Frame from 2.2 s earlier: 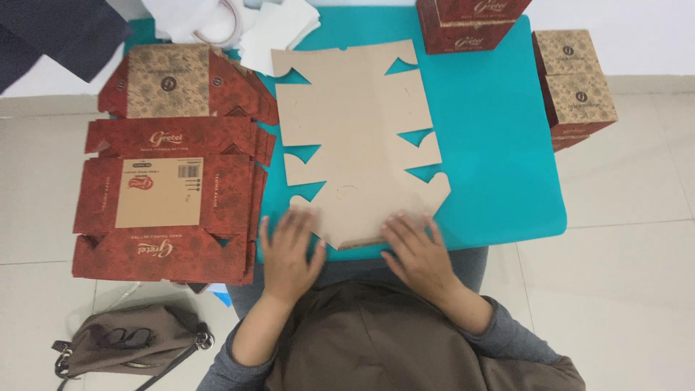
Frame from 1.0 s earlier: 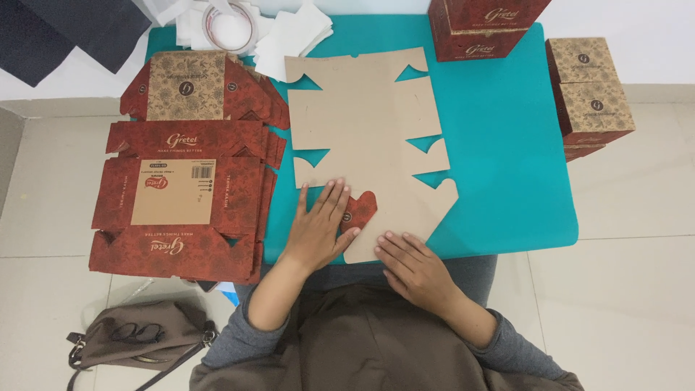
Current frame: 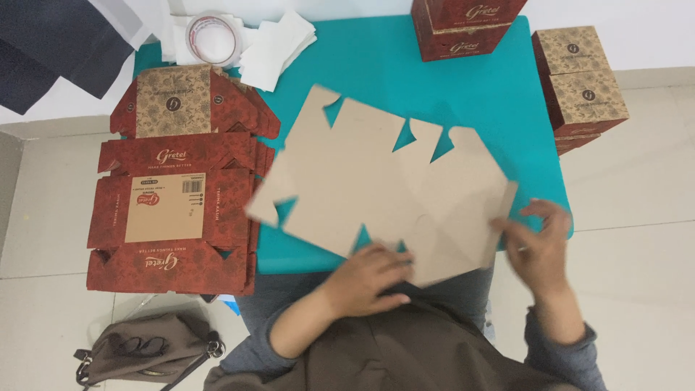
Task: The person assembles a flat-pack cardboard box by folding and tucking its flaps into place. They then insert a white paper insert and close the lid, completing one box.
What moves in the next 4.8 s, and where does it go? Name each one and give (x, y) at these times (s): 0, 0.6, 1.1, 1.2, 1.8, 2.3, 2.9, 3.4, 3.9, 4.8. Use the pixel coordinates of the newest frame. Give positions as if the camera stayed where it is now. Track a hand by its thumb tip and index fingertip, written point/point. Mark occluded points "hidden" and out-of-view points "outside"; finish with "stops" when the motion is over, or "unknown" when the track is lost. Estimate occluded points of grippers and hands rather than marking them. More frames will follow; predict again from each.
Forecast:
red and tan folding cardboard box: (382, 190) (390, 177) (379, 178) (378, 176) (373, 177) (374, 177) (369, 175) (391, 168) (346, 176) (347, 178)
left hand: (407, 299)/(410, 274) (409, 267)/(418, 238) (387, 239)/(386, 211) (387, 237)/(387, 208) (404, 239)/(401, 204) (404, 238)/(400, 201) (377, 239)/(368, 193) (340, 242)/(337, 215) (332, 239)/(299, 206) (334, 243)/(332, 217)
right hand: (516, 228)/(498, 221) (501, 160)/(504, 110) (429, 235)/(411, 187) (434, 233)/(405, 195) (433, 233)/(430, 185) (410, 164)/(416, 125) (400, 212)/(420, 175) (497, 178)/(482, 188) (359, 226)/(357, 201) (366, 171)/(368, 125)

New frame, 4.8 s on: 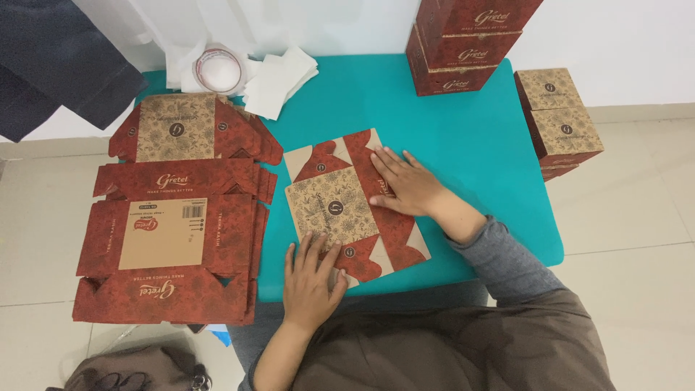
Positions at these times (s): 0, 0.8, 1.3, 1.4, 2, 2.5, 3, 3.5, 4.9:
red and tan folding cardboard box: (353, 206) (348, 208) (354, 208) (367, 204) (388, 184) (381, 188) (366, 194) (362, 188) (376, 178)
left hand: (342, 271)/(340, 245) (331, 273)/(315, 237) (331, 275)/(305, 244) (334, 276)/(312, 241) (340, 268)/(339, 244) (346, 259)/(339, 234) (361, 288)/(355, 267) (324, 257)/(301, 231) (362, 268)/(360, 234)
right hand: (371, 200)/(372, 155) (347, 284)/(342, 242) (424, 225)/(421, 230) (467, 196)/(458, 204) (468, 194)/(496, 169) (452, 197)/(453, 174) (430, 162)/(420, 134) (393, 258)/(398, 221) (395, 260)/(396, 213)

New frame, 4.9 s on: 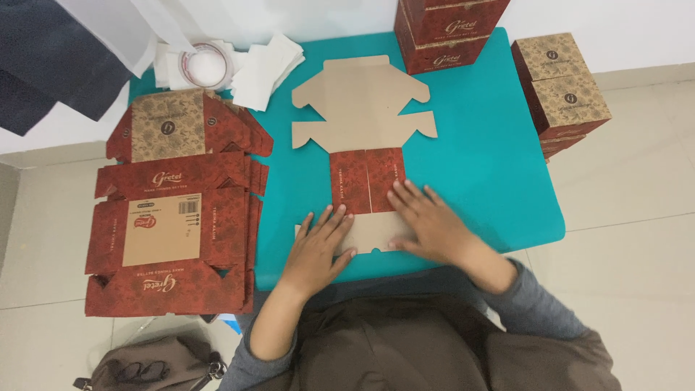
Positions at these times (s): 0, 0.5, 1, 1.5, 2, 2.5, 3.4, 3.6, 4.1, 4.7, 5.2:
red and tan folding cardboard box: (365, 161) (355, 173) (347, 174) (349, 162) (348, 166) (344, 165) (345, 160) (345, 160) (343, 161) (349, 159) (364, 172)
left hand: (355, 251)/(352, 218) (342, 278)/(341, 238) (315, 268)/(316, 265) (307, 235)/(316, 220) (295, 240)/(308, 213) (400, 216)/(382, 175) (382, 207)/(370, 160) (383, 207)/(370, 159) (385, 206)/(380, 167) (320, 199)/(328, 167) (360, 224)/(348, 177)
right hand: (388, 242)/(388, 195) (403, 268)/(400, 224) (414, 254)/(408, 246) (420, 216)/(409, 207) (406, 226)/(391, 204) (403, 227)/(394, 207) (402, 235)/(393, 214) (401, 238)/(391, 221) (396, 238)/(384, 205) (407, 226)/(400, 219) (461, 191)/(443, 185)

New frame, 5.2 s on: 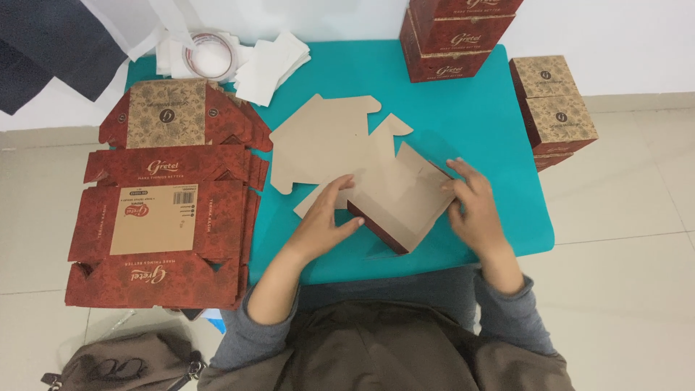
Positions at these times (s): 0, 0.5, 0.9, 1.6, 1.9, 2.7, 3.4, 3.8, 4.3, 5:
red and tan folding cardboard box: (367, 174) (368, 175) (368, 175) (367, 174) (366, 173) (357, 161) (359, 176) (358, 178) (352, 180) (349, 185)
left hand: (361, 225)/(351, 178) (364, 216)/(366, 195) (363, 214)/(365, 199) (363, 216)/(368, 200) (364, 220)/(366, 197) (308, 253)/(291, 223) (296, 233)/(291, 204) (300, 230)/(307, 222) (299, 229)/(307, 227) (297, 230)/(307, 230)
right hand: (459, 198)/(443, 191) (380, 252)/(390, 251) (401, 244)/(408, 251) (390, 239)/(385, 232) (400, 253)/(402, 226) (411, 229)/(399, 213) (375, 241)/(370, 223) (392, 249)/(391, 216) (377, 224)/(372, 220) (366, 214)/(357, 209)

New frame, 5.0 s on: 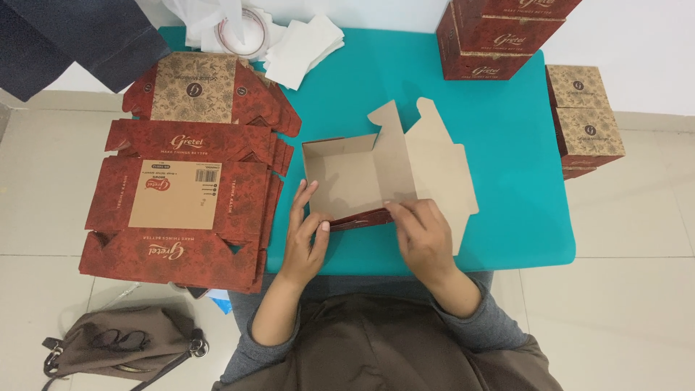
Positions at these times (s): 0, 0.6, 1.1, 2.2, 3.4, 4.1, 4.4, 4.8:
left hand: (326, 220)/(335, 221) (327, 223)/(336, 223) (327, 222)/(337, 221) (307, 220)/(297, 195) (363, 214)/(365, 206) (360, 207)/(361, 203) (366, 215)/(370, 210) (364, 211)/(376, 209)
right hand: (398, 210)/(390, 205) (387, 216)/(379, 209) (364, 225)/(350, 216) (377, 270)/(379, 241) (401, 252)/(398, 238) stops

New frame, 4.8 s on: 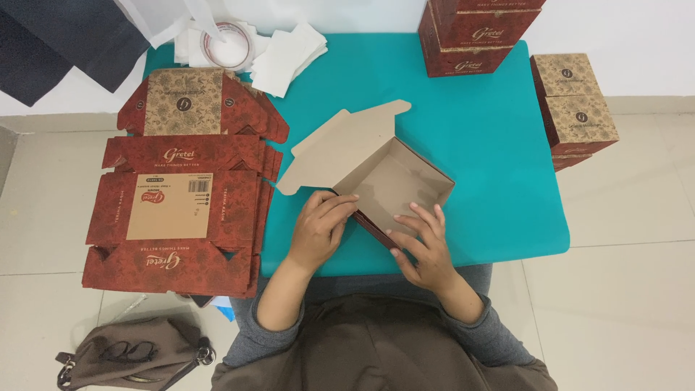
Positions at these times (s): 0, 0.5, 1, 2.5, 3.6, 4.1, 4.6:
red and tan folding cardboard box: (372, 174) (373, 174) (378, 192) (357, 181) (352, 167) (351, 161) (368, 163)
left hand: (348, 209)/(359, 206) (360, 221)/(378, 211) (346, 237)/(349, 209) (375, 212)/(393, 209) (354, 220)/(328, 192) (358, 230)/(348, 205) (343, 211)/(343, 203)
right hand: (390, 249)/(385, 235) (388, 247)/(381, 234) (419, 241)/(418, 215) (378, 216)/(369, 203) (394, 232)/(390, 232) (378, 226)/(372, 227) (385, 272)/(384, 267)

